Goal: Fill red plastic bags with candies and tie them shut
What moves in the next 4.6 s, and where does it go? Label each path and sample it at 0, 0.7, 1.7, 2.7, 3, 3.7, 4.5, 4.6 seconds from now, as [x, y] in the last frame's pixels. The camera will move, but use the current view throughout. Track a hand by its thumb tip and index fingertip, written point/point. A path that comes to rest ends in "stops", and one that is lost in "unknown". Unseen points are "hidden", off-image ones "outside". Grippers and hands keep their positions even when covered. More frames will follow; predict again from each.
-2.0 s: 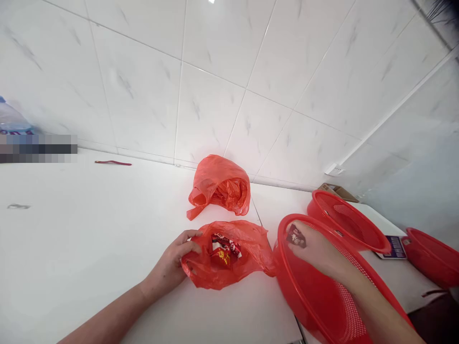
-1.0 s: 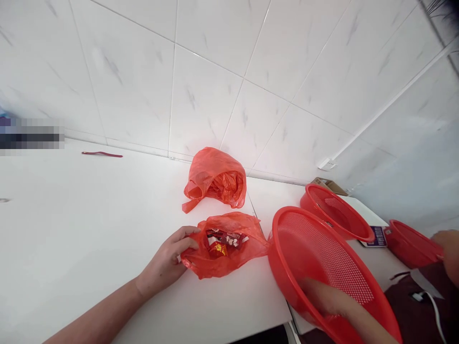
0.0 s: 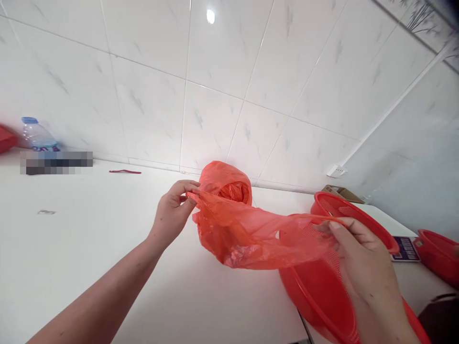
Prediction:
red plastic bag: [247, 239] [231, 267] [227, 285] [229, 271] [226, 266] [223, 269] [74, 226] [35, 231]
left hand: [197, 197]/[201, 197] [193, 216]/[191, 222] [220, 245]/[227, 251] [216, 248]/[214, 253] [188, 256]/[184, 267] [206, 290]/[215, 243] [68, 227]/[65, 219] [92, 220]/[82, 209]
right hand: [328, 222]/[326, 223] [304, 229]/[289, 229] [238, 233]/[227, 245] [241, 248]/[236, 239] [258, 249]/[253, 246] [244, 267]/[241, 257] [231, 276]/[224, 272] [222, 272]/[216, 262]

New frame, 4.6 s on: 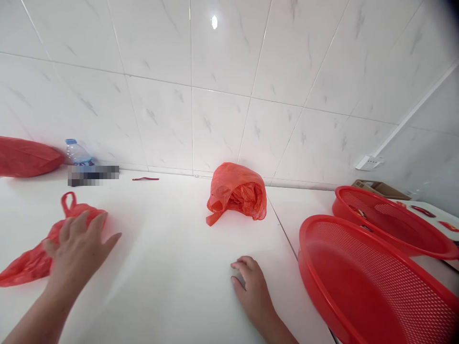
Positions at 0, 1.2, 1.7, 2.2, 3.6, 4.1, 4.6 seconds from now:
red plastic bag: [61, 239] [92, 224] stops
red plastic bag: hidden [252, 210] [252, 237] [261, 252] [244, 250] stops
left hand: [117, 226]/[108, 216] [249, 198]/[253, 182] [244, 193]/[247, 179] [248, 197]/[246, 180] [230, 238]/[236, 237] [232, 261]/[236, 250] [233, 278]/[243, 287]
right hand: [238, 278]/[231, 267] [253, 227]/[248, 225] [261, 276]/[258, 279] [278, 285]/[278, 299] [337, 293]/[330, 279] unknown

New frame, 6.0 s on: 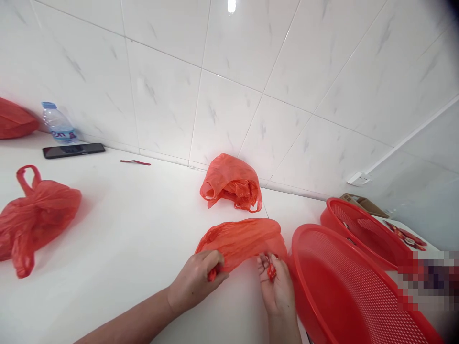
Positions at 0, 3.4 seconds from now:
red plastic bag: [237, 243] [243, 255]
red plastic mesh basket: [359, 291] [315, 252]
left hand: [218, 270]/[219, 271] [221, 245]/[213, 254]
right hand: [271, 254]/[272, 256] [344, 241]/[358, 256]

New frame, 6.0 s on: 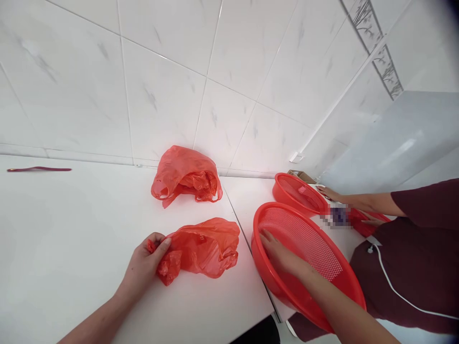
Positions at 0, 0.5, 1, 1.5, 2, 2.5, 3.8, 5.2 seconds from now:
red plastic bag: [201, 248] [201, 250] [202, 253] [201, 249] [192, 238] [190, 245] [197, 241] [197, 240]
handful of red wrapped candies: hidden hidden [279, 228] [202, 263] [212, 243] hidden [185, 250] [185, 250]
red and white wrapped candy: hidden hidden [283, 285] [283, 285] [283, 285] [283, 285] [272, 251] [201, 235]
left hand: [173, 238]/[167, 248] [169, 240]/[164, 250] [170, 244]/[165, 255] [173, 253]/[171, 262] [176, 253]/[174, 264] [184, 272]/[187, 279] [170, 245]/[170, 253] [173, 244]/[172, 254]

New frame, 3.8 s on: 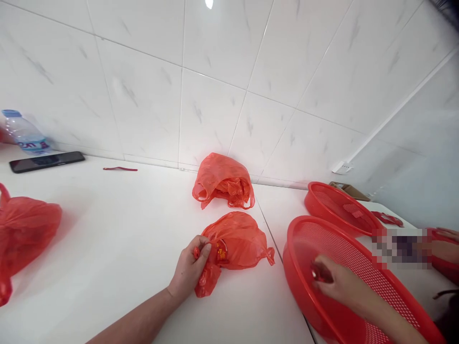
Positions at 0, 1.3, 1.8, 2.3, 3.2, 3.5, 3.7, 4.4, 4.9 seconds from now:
red plastic bag: [234, 245] [234, 244] [234, 243] [234, 244] [230, 244] [227, 245] [226, 241] [250, 271] [245, 285]
handful of red wrapped candies: [222, 251] [222, 251] [222, 251] [222, 251] [222, 251] [221, 249] [222, 236] hidden hidden
red and white wrapped candy: [316, 273] [236, 240] [236, 240] [236, 240] [236, 240] [236, 239] [235, 240] hidden hidden
left hand: [210, 244]/[209, 251] [212, 244]/[211, 252] [213, 245]/[212, 252] [213, 244]/[212, 253] [212, 243]/[211, 250] [211, 233]/[212, 233] [214, 217]/[215, 219] [203, 177]/[205, 181] [232, 211]/[227, 211]

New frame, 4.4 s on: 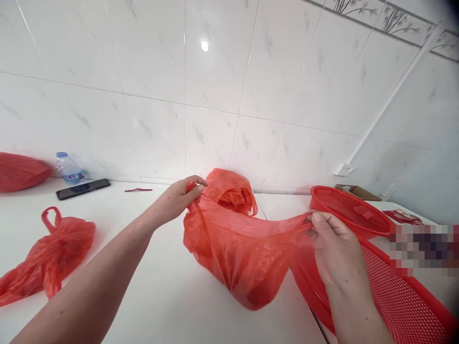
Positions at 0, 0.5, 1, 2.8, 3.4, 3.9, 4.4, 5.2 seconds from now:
red plastic bag: [242, 253] [237, 261] [236, 270] [220, 275] [106, 243] [144, 216] stops
left hand: [205, 187]/[207, 191] [227, 209]/[225, 212] [240, 246]/[245, 231] [176, 244]/[171, 252] [137, 249]/[135, 234] [173, 248]/[176, 237] [211, 235]/[215, 217] [234, 219]/[236, 205]
right hand: [314, 215]/[311, 219] [290, 220]/[271, 221] [247, 227]/[238, 240] [266, 259]/[265, 257] [254, 258]/[250, 262] [233, 242]/[226, 236] [236, 211]/[243, 197] [241, 230]/[239, 226]

